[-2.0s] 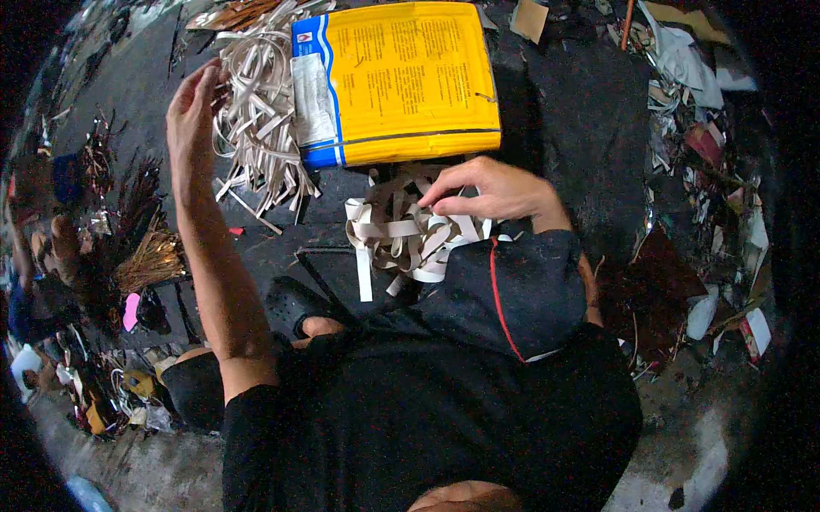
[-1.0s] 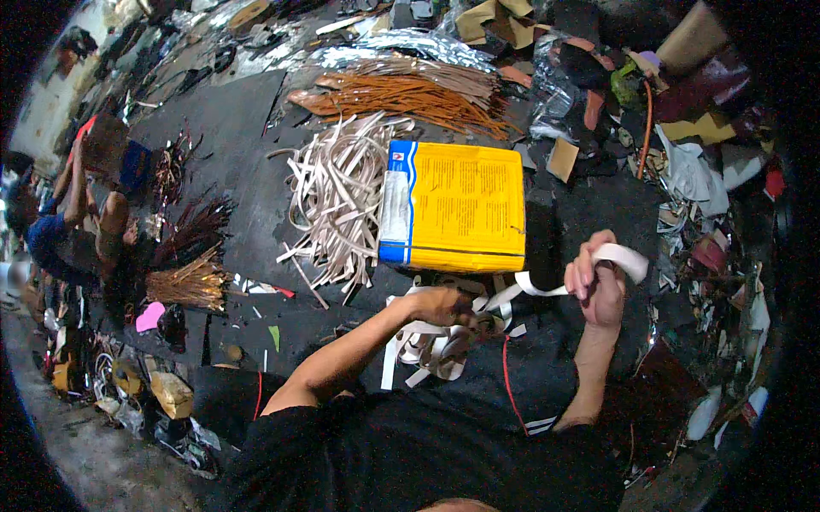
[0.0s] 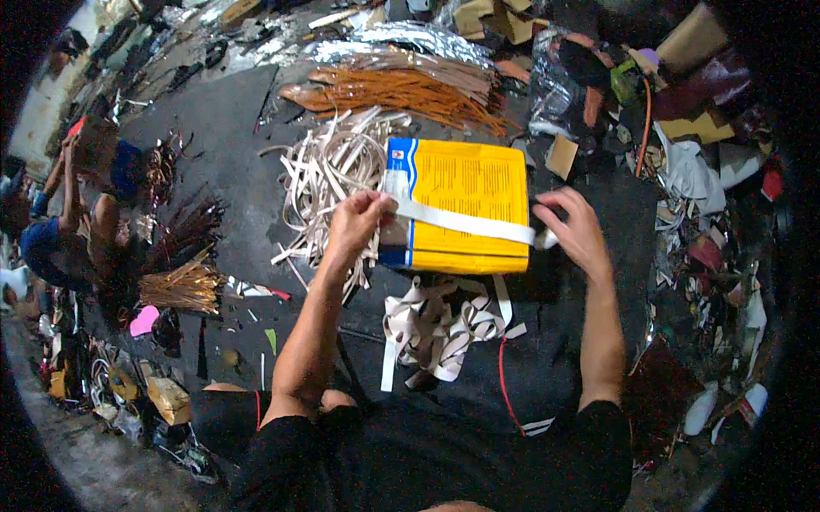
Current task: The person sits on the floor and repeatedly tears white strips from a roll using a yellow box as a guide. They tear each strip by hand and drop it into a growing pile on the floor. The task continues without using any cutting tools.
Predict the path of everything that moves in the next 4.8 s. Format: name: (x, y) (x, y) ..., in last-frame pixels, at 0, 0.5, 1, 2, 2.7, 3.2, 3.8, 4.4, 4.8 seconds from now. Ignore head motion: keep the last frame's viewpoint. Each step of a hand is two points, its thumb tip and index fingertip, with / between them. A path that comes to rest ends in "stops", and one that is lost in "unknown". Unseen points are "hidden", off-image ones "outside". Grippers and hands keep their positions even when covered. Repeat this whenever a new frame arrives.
white strip: (468, 224) (498, 227) (493, 228) (487, 226) (484, 224) (481, 225) (478, 225) (414, 219) (417, 220)
left hand: (389, 198)/(392, 206) (383, 204)/(379, 207) (380, 202)/(381, 209) (379, 204)/(383, 213) (360, 205)/(365, 211) (377, 203)/(380, 216) (358, 206)/(361, 216) (371, 204)/(375, 212) (378, 206)/(382, 216)
right hand: (542, 211)/(546, 204) (400, 206)/(400, 199) (406, 212)/(396, 204) (398, 216)/(398, 207) stops

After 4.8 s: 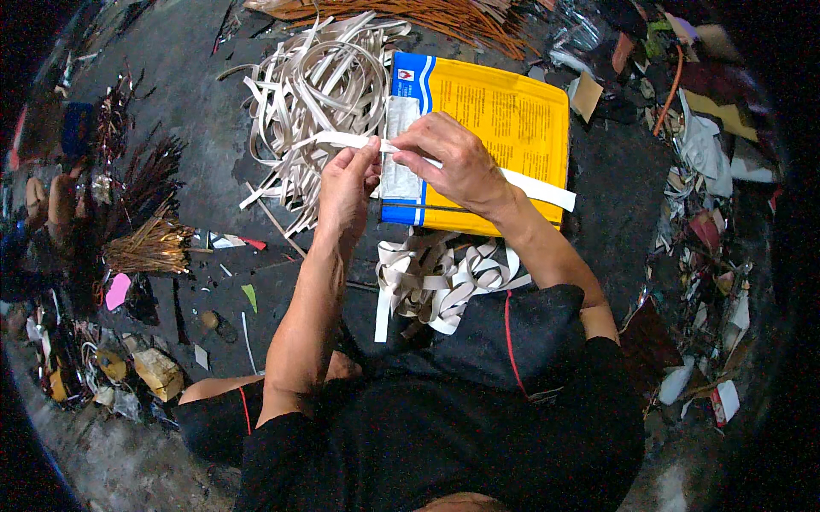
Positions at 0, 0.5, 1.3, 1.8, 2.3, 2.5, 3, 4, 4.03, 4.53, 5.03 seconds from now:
white strip: (429, 161) (384, 147) (356, 145) (333, 146) (317, 148) (314, 147) (303, 150) (336, 148) (335, 149) hidden hidden
left hand: (374, 140)/(379, 153) (345, 143)/(348, 152) (346, 139)/(354, 149) (363, 145)/(368, 158) (351, 146)/(356, 156) (343, 146)/(348, 154) (326, 133)/(350, 141) (394, 146)/(386, 142) (389, 144)/(382, 142) outside (416, 157)/(424, 147)
right hand: (403, 158)/(402, 146) (406, 158)/(404, 146) (400, 160)/(398, 146) (410, 159)/(409, 149) (413, 158)/(410, 148) (408, 159)/(412, 152) (402, 159)/(404, 151) (410, 178)/(407, 149) (408, 180)/(406, 149) (464, 165)/(457, 134) (443, 249)/(443, 229)

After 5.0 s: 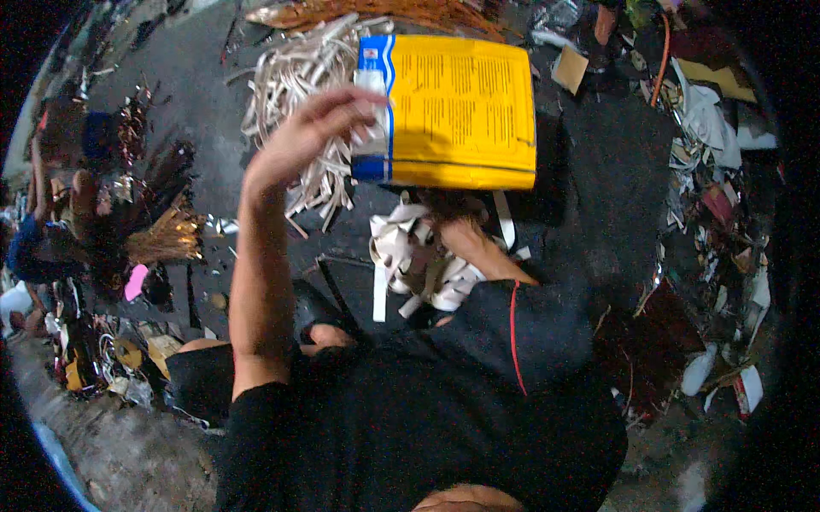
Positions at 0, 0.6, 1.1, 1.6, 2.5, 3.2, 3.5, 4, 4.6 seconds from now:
white strip: hidden (552, 152) (623, 139) (535, 123) (490, 129) (480, 125) stops
left hand: (365, 113)/(378, 109) (451, 242)/(464, 233) (467, 258)/(486, 204) (387, 156)/(395, 155) (346, 113)/(347, 119) (350, 106)/(351, 115) (346, 116)/(350, 119) (346, 113)/(353, 119) (336, 122)/(341, 128)
right hand: (431, 223)/(430, 203) (614, 128)/(615, 110) (660, 157)/(666, 143) (626, 132)/(631, 144) (373, 109)/(369, 100) (380, 124)/(369, 112) (368, 119)/(369, 110) (375, 122)/(368, 109) (376, 123)/(366, 109)

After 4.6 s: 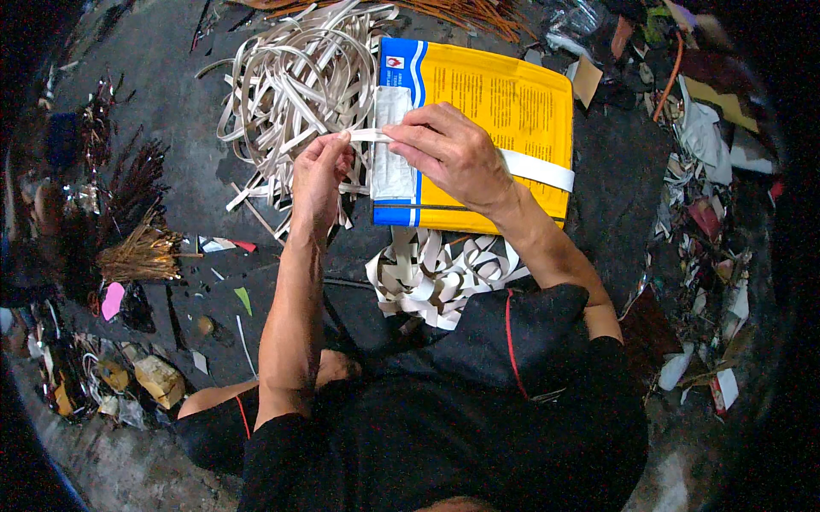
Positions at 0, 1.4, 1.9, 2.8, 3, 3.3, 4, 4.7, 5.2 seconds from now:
white strip: (515, 163) (508, 166) (378, 141) (371, 140) (362, 138) (359, 139) (318, 140) (292, 147) (277, 152)
left hand: (342, 135)/(347, 142) (359, 136)/(364, 149) (334, 139)/(336, 148) (352, 133)/(357, 143) (372, 136)/(373, 149) (341, 133)/(351, 140) (345, 139)/(350, 148) (320, 141)/(324, 148) (301, 143)/(304, 150)

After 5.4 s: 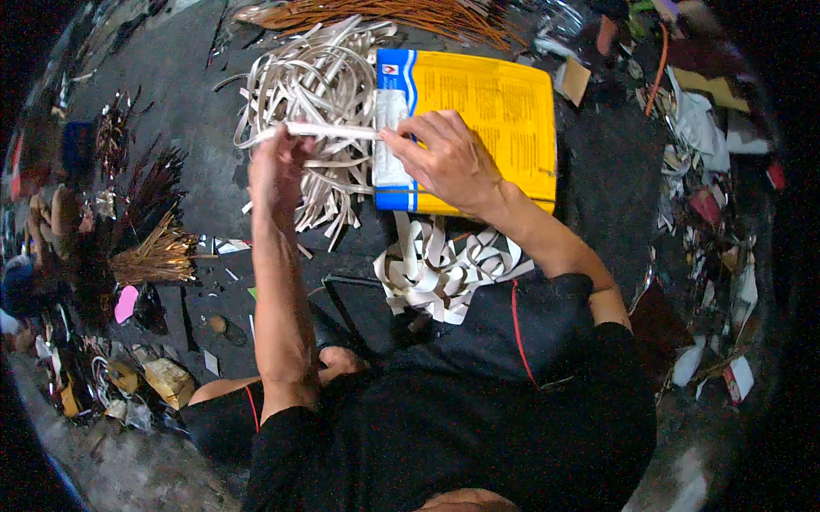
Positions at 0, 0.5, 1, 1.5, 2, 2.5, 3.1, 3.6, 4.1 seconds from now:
white strip: hidden hidden (496, 247) (394, 168) (506, 222) (637, 183) (519, 177) (434, 146) (513, 157)
left hand: (277, 124)/(288, 124) (297, 97)/(307, 88) (504, 253)/(509, 214) (419, 190)/(437, 159) (483, 230)/(485, 210) (503, 255)/(499, 177) (372, 178)/(373, 175) (363, 136)/(362, 136) (368, 134)/(368, 139)
right hand: (405, 155)/(388, 136) (484, 246)/(495, 241) (498, 261)/(500, 245) (504, 270)/(497, 255) (510, 248)/(495, 189) (648, 200)/(651, 179) (597, 188)/(595, 196) (436, 135)/(432, 122) (402, 140)/(388, 129)

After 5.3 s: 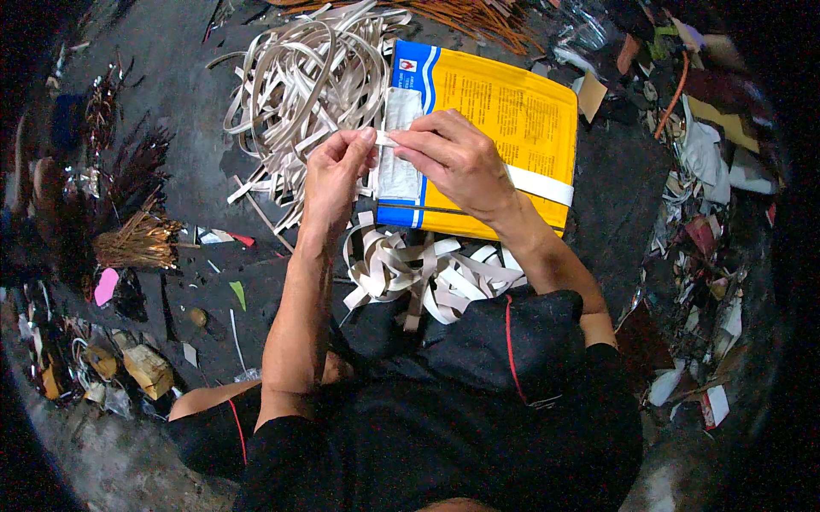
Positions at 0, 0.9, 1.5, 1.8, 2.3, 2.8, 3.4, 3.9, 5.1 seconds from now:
white strip: (523, 179) (518, 176) (517, 180) (389, 141) (431, 161) (376, 141) (377, 140) (354, 136) (337, 139)
left hand: (369, 132)/(375, 145) (373, 132)/(379, 147) (346, 132)/(351, 142) (329, 134)/(331, 144) (369, 133)/(375, 149) (340, 132)/(344, 142) (366, 137)/(367, 149) (373, 137)/(376, 154) (315, 135)/(318, 143)

